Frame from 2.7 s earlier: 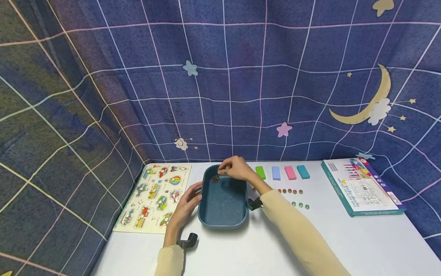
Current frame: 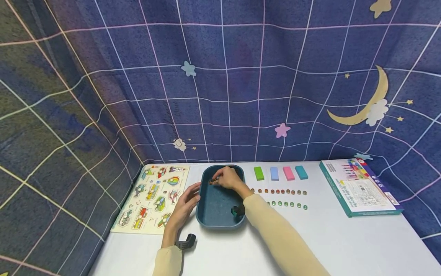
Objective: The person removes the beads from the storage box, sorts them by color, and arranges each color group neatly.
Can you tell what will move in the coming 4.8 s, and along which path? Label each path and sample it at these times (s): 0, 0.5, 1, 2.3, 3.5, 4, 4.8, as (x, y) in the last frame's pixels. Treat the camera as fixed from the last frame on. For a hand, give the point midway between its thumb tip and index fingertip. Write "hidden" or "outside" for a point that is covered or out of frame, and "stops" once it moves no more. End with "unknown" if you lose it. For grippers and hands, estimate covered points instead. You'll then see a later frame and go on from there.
reddish-brown glass bead: (213, 181) (214, 177) (269, 170) (311, 193) stops
reddish-brown glass bead: hidden hidden hidden hidden (211, 186) (216, 174) (315, 193)
right hand: (210, 180) (210, 175) (263, 169) (291, 174) (206, 185) (212, 173) (309, 190)

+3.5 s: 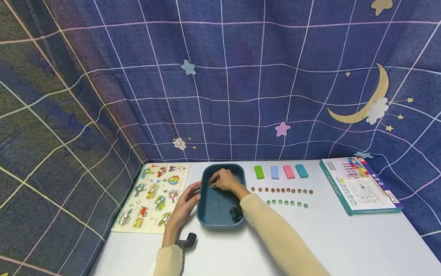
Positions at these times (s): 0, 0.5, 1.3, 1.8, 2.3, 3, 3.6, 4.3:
reddish-brown glass bead: (211, 185) (216, 173) (316, 192) stops
reddish-brown glass bead: hidden hidden hidden hidden hidden hidden (211, 184) (278, 170)
right hand: (207, 184) (212, 172) (309, 188) (311, 192) (282, 169) (209, 175) (206, 183) (273, 169)

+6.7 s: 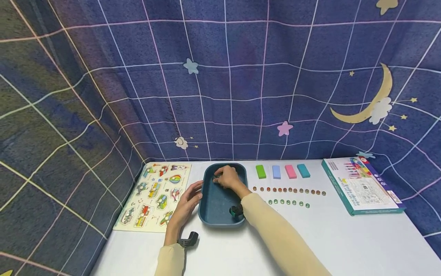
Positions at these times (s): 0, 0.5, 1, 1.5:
reddish-brown glass bead: (215, 179) (213, 181) (227, 162) (307, 178)
right hand: (209, 177) (209, 179) (223, 163) (301, 174)

